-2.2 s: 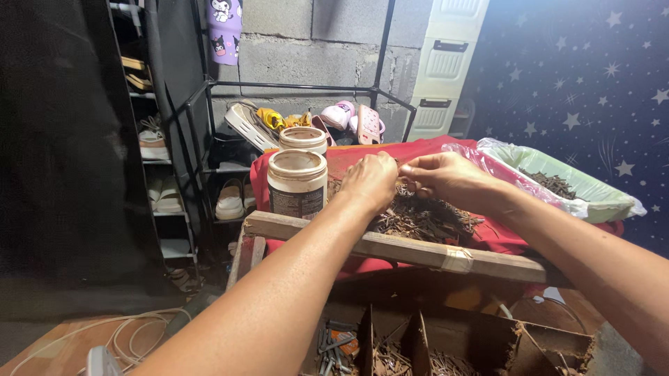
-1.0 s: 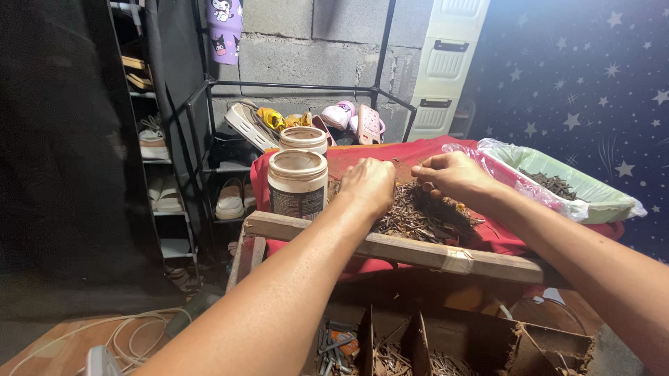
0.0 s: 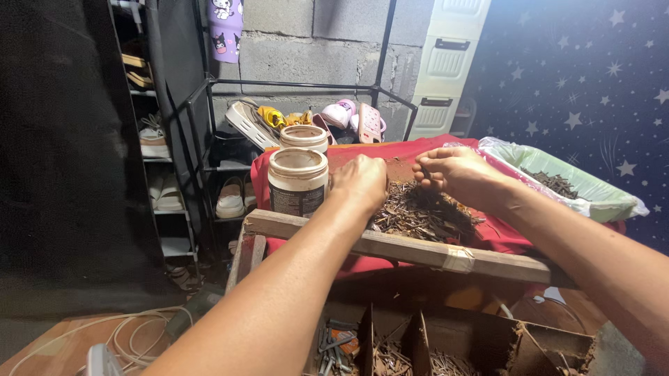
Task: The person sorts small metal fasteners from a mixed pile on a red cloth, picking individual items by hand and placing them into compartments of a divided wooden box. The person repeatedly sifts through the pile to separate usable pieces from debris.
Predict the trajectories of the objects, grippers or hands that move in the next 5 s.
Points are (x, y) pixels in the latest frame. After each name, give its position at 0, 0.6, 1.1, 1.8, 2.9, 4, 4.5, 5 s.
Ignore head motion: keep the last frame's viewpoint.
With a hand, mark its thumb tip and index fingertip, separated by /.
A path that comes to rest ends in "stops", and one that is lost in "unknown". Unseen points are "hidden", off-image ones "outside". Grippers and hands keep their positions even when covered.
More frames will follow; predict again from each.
small handful of rusty nails: (423, 170) (420, 171) hidden hidden (455, 158) (423, 176) (436, 171) (433, 178)
left hand: (371, 186)/(371, 182) (375, 196)/(376, 183) (371, 194)/(376, 182) (367, 192)/(368, 183) (381, 194)/(385, 187) (410, 164)/(405, 168) (380, 180)/(384, 178) (374, 205)/(384, 189)
right hand: (425, 160)/(419, 164) (420, 162)/(414, 167) (407, 182)/(404, 184) (418, 190)/(419, 183) (446, 142)/(441, 149) (415, 161)/(409, 172) (435, 157)/(426, 160) (422, 163)/(427, 165)

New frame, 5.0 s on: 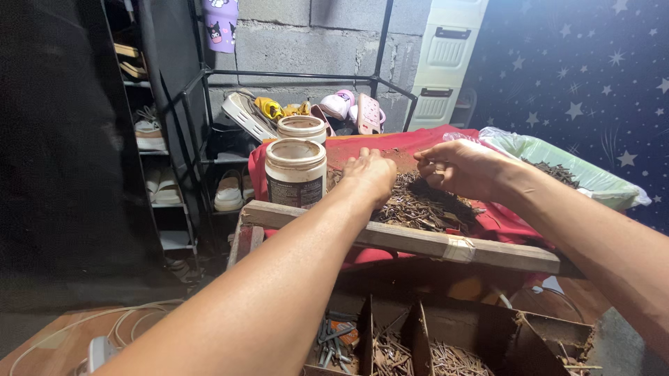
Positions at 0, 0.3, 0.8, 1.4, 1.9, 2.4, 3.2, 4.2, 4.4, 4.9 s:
small handful of rusty nails: (433, 167) (428, 170) (417, 176) (428, 152) (427, 155) (424, 161) (460, 171) hidden hidden hidden
left hand: (373, 196)/(383, 179) (375, 167)/(378, 164) (388, 171)/(381, 166) (412, 173)/(420, 174) (417, 173)/(420, 174) (413, 152)/(409, 163) (370, 177)/(373, 173) (384, 192)/(396, 192) (386, 192)/(399, 192) (386, 182)/(384, 178)
right hand: (421, 153)/(427, 154) (418, 158)/(416, 166) (408, 163)/(401, 177) (426, 136)/(418, 145) (422, 140)/(415, 150) (415, 144)/(408, 155) (458, 161)/(452, 173) (453, 197)/(465, 201) (452, 187)/(474, 196) (418, 184)/(429, 187)

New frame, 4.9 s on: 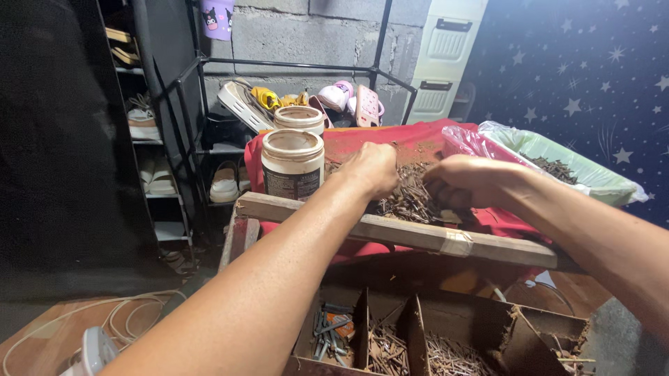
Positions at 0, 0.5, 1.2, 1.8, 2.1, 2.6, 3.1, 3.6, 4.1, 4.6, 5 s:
pile of rusty nails: (414, 194) (415, 198) (415, 198) (415, 198) (415, 198) (415, 198) (428, 196) (423, 197) (414, 200) stops
left hand: (386, 176)/(385, 173) (375, 166)/(371, 159) (362, 163)/(368, 159) (377, 171)/(383, 164) (376, 174)/(381, 166) (408, 180)/(410, 174) (424, 210)/(415, 196) (412, 209)/(401, 191) (365, 172)/(369, 165) (363, 160)/(365, 154) (360, 158)/(362, 151)
right hand: (419, 179)/(430, 182) (412, 147)/(407, 162) (420, 190)/(419, 181) (419, 186)/(416, 179) (411, 191)/(403, 182) (439, 149)/(437, 162) (453, 134)/(457, 142) (447, 141)/(453, 153) (443, 143)/(440, 159) (413, 185)/(409, 177) (390, 204)/(401, 180)

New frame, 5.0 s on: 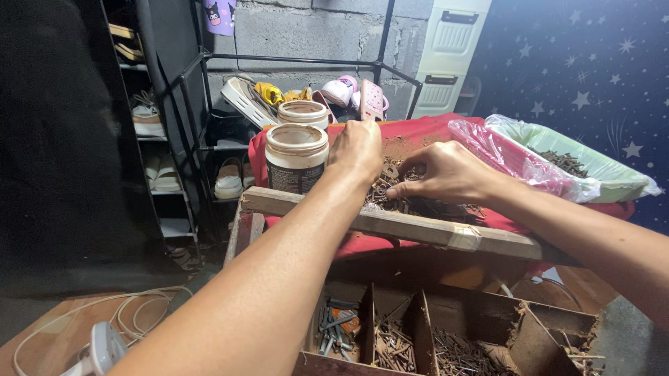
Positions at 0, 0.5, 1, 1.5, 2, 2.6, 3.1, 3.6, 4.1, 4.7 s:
small handful of rusty nails: hidden hidden hidden hidden (434, 153) (433, 151) (420, 153) (446, 150) (448, 150) (435, 163)
left hand: (363, 151)/(365, 144) (373, 160)/(387, 154) (362, 139)/(366, 138) (396, 151)/(396, 143) (372, 151)/(378, 149) (379, 165)/(392, 157) (397, 142)/(392, 135) (383, 177)/(396, 173) (379, 173)/(387, 162) (389, 166)/(393, 156)
right hand: (393, 197)/(405, 173) (412, 183)/(419, 174) (416, 171)/(421, 163) (401, 167)/(397, 158) (431, 137)/(427, 150) (425, 135)/(418, 149) (410, 140)/(402, 153) (439, 136)/(435, 142) (439, 135)/(443, 138) (425, 154)/(425, 158)

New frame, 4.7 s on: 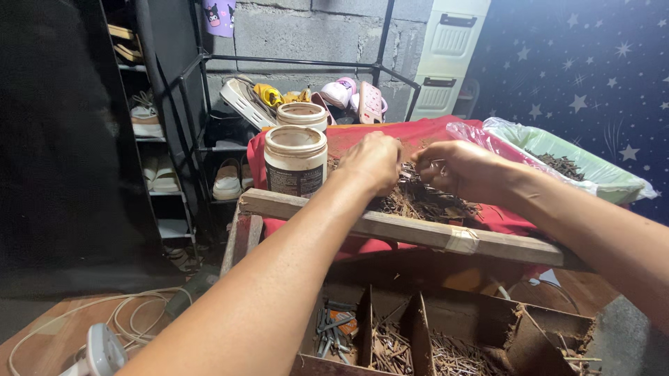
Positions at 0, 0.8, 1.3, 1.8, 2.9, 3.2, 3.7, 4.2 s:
small handful of rusty nails: (434, 166) (441, 156) hidden hidden hidden hidden hidden (412, 153)
left hand: (388, 169)/(392, 159) (377, 171)/(374, 163) (369, 169)/(365, 160) (367, 165)/(364, 158) (374, 179)/(384, 172) (373, 182)/(378, 170) (369, 178)/(373, 167) (392, 146)/(385, 149)
right hand: (424, 157)/(424, 161) (428, 145)/(426, 147) (416, 164)/(406, 178) (397, 198)/(382, 193) (419, 162)/(418, 157) (402, 173)/(404, 163) (403, 167)/(403, 166) (405, 146)/(399, 153)

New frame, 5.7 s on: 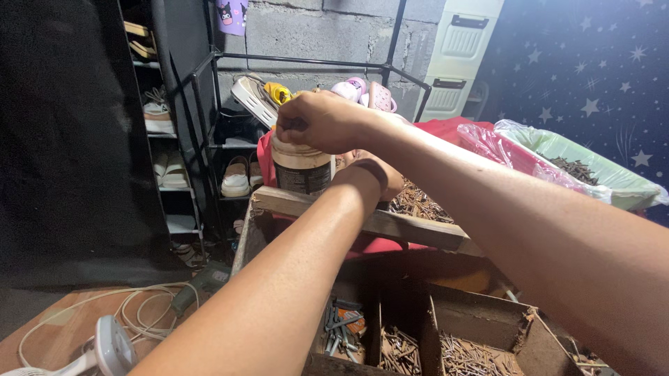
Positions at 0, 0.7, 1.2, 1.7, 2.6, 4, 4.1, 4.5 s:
pile of rusty nails: (420, 202) (420, 202) (435, 209) (429, 208) (432, 196) stops
left hand: (385, 191)/(390, 176) (378, 181)/(380, 169) (374, 164)/(372, 152) (380, 165)/(373, 156) (377, 184)/(375, 171) (378, 186)/(379, 174) (384, 191)/(381, 177) (377, 188)/(381, 177)
right hand: (287, 139)/(289, 133) (396, 144)/(390, 134) (390, 200)/(380, 159) (391, 188)/(385, 152) (429, 154)/(428, 151) (420, 165)/(421, 156) stops

